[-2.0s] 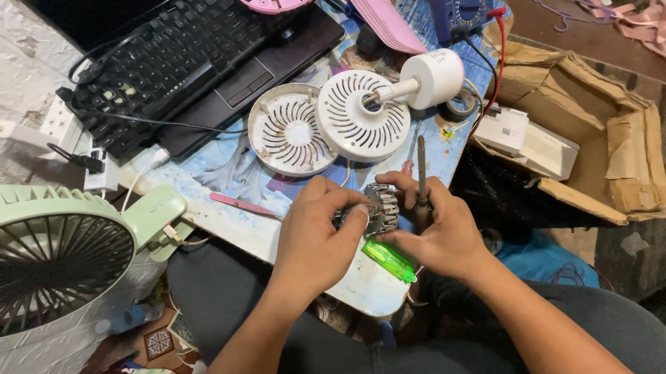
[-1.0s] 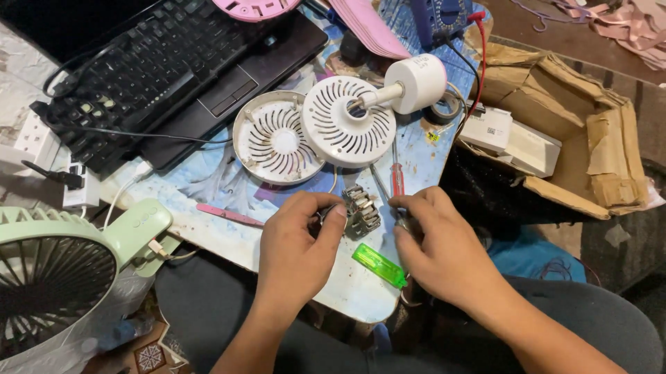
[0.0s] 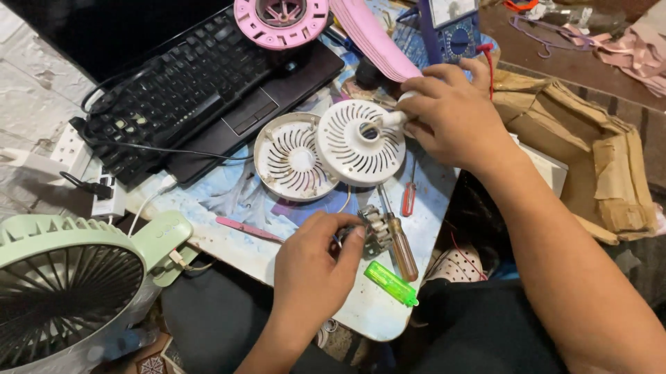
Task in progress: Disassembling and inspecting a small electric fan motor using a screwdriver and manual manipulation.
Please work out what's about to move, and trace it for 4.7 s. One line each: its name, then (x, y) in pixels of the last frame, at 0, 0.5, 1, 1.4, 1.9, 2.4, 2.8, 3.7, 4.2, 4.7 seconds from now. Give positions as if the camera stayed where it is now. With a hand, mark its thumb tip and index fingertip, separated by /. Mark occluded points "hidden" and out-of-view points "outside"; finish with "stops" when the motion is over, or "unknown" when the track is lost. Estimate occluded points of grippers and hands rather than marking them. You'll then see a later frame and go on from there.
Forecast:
white cylindrical fan base with stem: (418, 108) (392, 90) (409, 99) stops
white vented housing with center hole: (360, 142) (360, 142) (347, 140) (348, 128) (356, 104) (345, 121) stops
white vented housing cover: (298, 157) (298, 157) (298, 157) (299, 146) (291, 100) (287, 124) stops
stack of pink fan blades: (373, 38) (373, 38) (373, 38) (373, 38) (373, 38) (373, 38) (373, 38) (373, 38) (359, 8) outside
small metal scissors: hidden hidden hidden hidden (287, 169) (288, 176) (289, 181) (291, 187) (295, 190) (295, 192)
left hand: (359, 231)/(360, 228) (351, 233)/(354, 229) (274, 206)/(282, 176) (268, 183)/(278, 174) (267, 125)/(281, 109) (294, 184)/(279, 189) (285, 192)/(281, 206) (295, 212)/(286, 227) (291, 205)/(287, 219) (295, 127)/(284, 135)
right hand: (408, 126)/(401, 105) (387, 86)/(386, 64) (368, 173)/(366, 145) (368, 165)/(370, 150) (380, 140)/(390, 124) (368, 159)/(371, 149) (372, 168)/(374, 161) (376, 159)/(378, 154) (368, 70)/(395, 32) (416, 40)/(412, 34)

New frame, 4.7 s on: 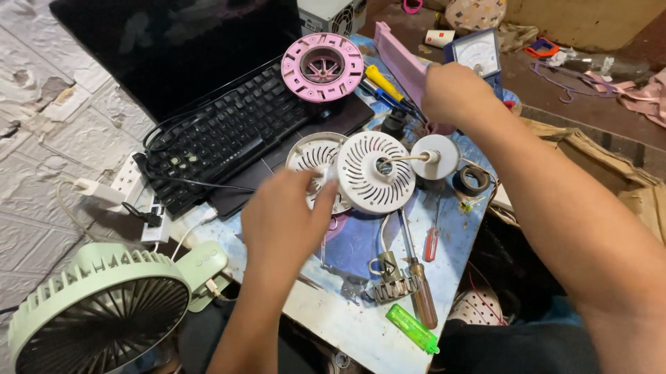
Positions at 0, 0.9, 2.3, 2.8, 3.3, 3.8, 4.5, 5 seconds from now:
pink round fan rotor hub: (323, 68) (300, 96) (304, 172) stops
stack of pink fan blades: (404, 68) (507, 55) (559, 202) (522, 209) (510, 207) stops
yellow soldering iron: (383, 83) (383, 83) (383, 83) (383, 83) (383, 83) (383, 83) (389, 61) (391, 56)
left hand: (332, 178)/(319, 182) (309, 136)/(307, 111) (349, 230)/(348, 218) unknown
right hand: (443, 99)/(439, 92) (519, 91)/(513, 51) (571, 213)/(575, 214) (523, 230)/(529, 228) (538, 189)/(539, 195) (425, 110)/(428, 101) (417, 81)/(414, 70) (427, 73)/(417, 68)

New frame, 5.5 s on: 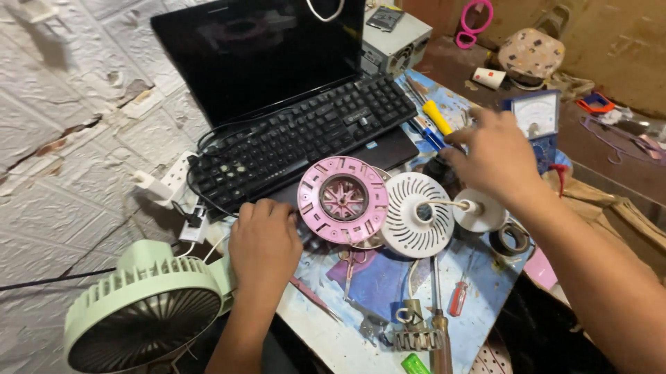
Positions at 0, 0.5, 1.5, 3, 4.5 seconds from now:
black power cord: (216, 206) (214, 200) (307, 159) (212, 57) (307, 111)
left hand: (292, 222)/(290, 217) (285, 183)/(283, 183) (300, 163)/(294, 154) (188, 40)/(166, 59) (273, 155)/(281, 139)
right hand: (448, 151)/(449, 140) (390, 153)/(390, 154) (314, 161)/(300, 153) (274, 128)/(265, 84) (282, 42)/(284, 64)

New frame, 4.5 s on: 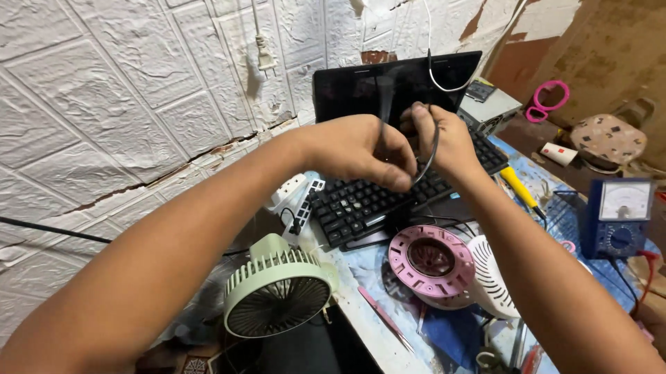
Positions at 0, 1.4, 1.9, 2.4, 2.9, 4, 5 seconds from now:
yellow soldering iron: (518, 187) (518, 187) (518, 187) (518, 187) (534, 182) (525, 172) (522, 165)
black keyboard: (401, 192) (401, 192) (401, 192) (401, 192) (401, 192) (395, 177) (386, 182)
black power cord: (429, 158) (410, 163) (372, 176) (306, 172) (313, 170) (340, 153) (340, 153)
left hand: (414, 187)/(412, 177) (290, 172)/(287, 169) (281, 174)/(275, 176) (276, 181)/(269, 179) (283, 166)/(280, 165) (408, 207)/(416, 155) (476, 117)/(473, 122)
right hand: (413, 102)/(405, 118) (396, 167)/(387, 160) (380, 181)/(368, 176) (432, 159)/(413, 137) (515, 154)/(513, 161) (528, 192)/(525, 183) (523, 183)/(524, 171)

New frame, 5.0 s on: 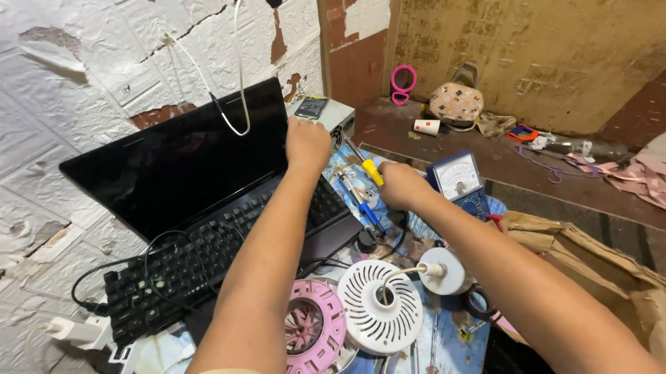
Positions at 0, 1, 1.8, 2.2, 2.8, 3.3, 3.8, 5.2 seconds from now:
blue-handled pen-shaped tool: (364, 209) (364, 209) (364, 209) (335, 195) (289, 174) (263, 193) (255, 234) (255, 234)
left hand: (317, 139)/(318, 142) (309, 142)/(310, 145) (347, 198)/(355, 196) (359, 201)/(360, 204) (276, 178)/(278, 183) (236, 198)/(245, 198) outside/(381, 369) outside
right hand: (381, 189)/(380, 175) (363, 190)/(370, 174) (429, 177)/(419, 164) (579, 276)/(563, 266) (598, 319)/(581, 309) (575, 342)/(560, 330) outside outside

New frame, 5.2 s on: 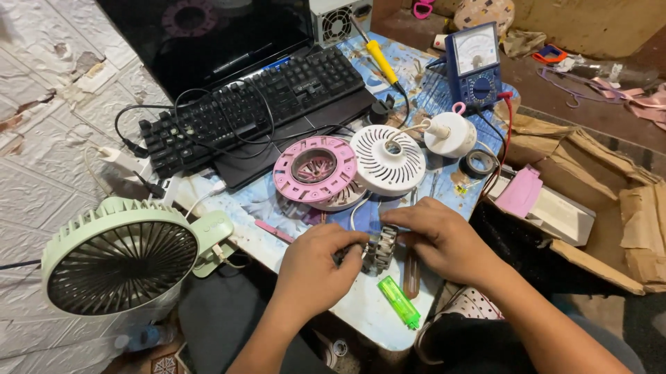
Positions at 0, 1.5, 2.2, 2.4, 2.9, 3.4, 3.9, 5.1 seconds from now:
metal fan motor stator: (383, 248) (393, 238) (387, 242) (370, 241) (391, 249) stops
left hand: (356, 248)/(369, 240) (380, 246)/(380, 240) (372, 250)/(372, 249) (354, 237)/(355, 234) (373, 272)/(374, 244) (328, 235)/(311, 226) (308, 227)/(303, 228) (354, 278)/(372, 297)
right hand: (407, 237)/(381, 218) (397, 254)/(387, 214) (468, 213)/(461, 203) (449, 223)/(444, 212) (435, 235)/(430, 220) (431, 235)/(426, 221) (427, 238)/(423, 225) (391, 332)/(383, 316)

